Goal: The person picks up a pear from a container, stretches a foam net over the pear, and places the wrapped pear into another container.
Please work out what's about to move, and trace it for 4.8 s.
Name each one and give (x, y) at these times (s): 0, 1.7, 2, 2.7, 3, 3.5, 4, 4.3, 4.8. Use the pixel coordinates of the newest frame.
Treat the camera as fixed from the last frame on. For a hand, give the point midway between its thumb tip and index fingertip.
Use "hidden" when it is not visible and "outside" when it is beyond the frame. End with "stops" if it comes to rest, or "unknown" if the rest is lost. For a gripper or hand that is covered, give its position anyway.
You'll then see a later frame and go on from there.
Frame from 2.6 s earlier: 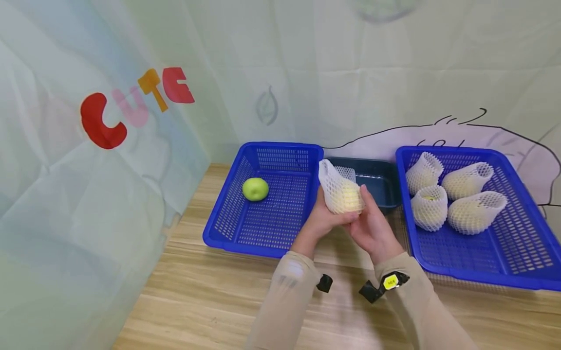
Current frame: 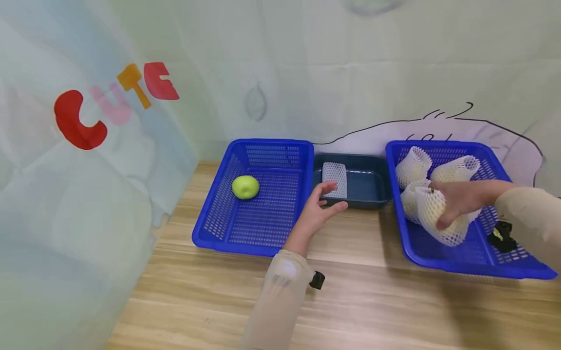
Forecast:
pear wrapped in white foam net: (443, 218) (438, 238) stops
green pear: (245, 188) (245, 188) (245, 188) (245, 188) (245, 188) (260, 212) (282, 186) (303, 164) (342, 180)
left hand: (328, 193) (328, 193) (327, 193) (256, 143) (247, 175) (255, 205) (279, 182) (295, 150) (327, 163)

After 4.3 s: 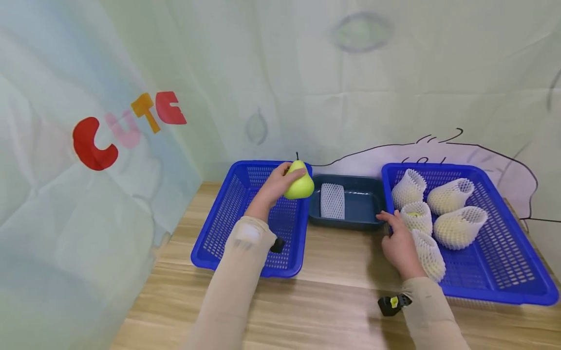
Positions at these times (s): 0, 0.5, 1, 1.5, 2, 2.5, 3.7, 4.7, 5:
green pear: (298, 183) (334, 199) (352, 235) (349, 244) (348, 250) stops
white foam net sleeve: (332, 200) (332, 200) (332, 200) (332, 200) (332, 200) (332, 200) (323, 199) (326, 210) (327, 216)
left hand: (292, 170) (322, 182) (339, 223) (339, 236) (339, 243) (337, 245) (297, 218) unknown
right hand: (371, 225) (372, 224) (372, 224) (372, 223) (373, 223) (372, 223) (319, 199) unknown

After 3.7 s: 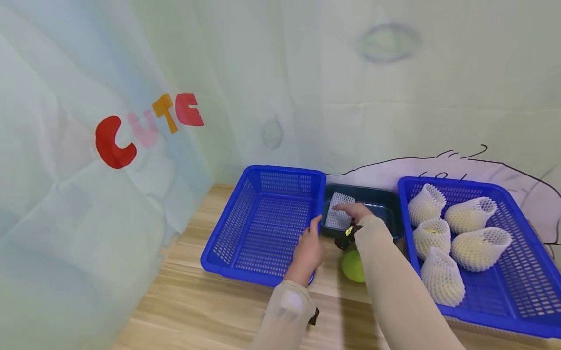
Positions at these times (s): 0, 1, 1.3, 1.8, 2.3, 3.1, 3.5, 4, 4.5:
green pear: (354, 266) (354, 266) (354, 266) (357, 263) (347, 262) (352, 244) (360, 236) (356, 232) (356, 231)
white foam net sleeve: (339, 211) (349, 228) (354, 239) (307, 222) (307, 222) (344, 233) (355, 241) stops

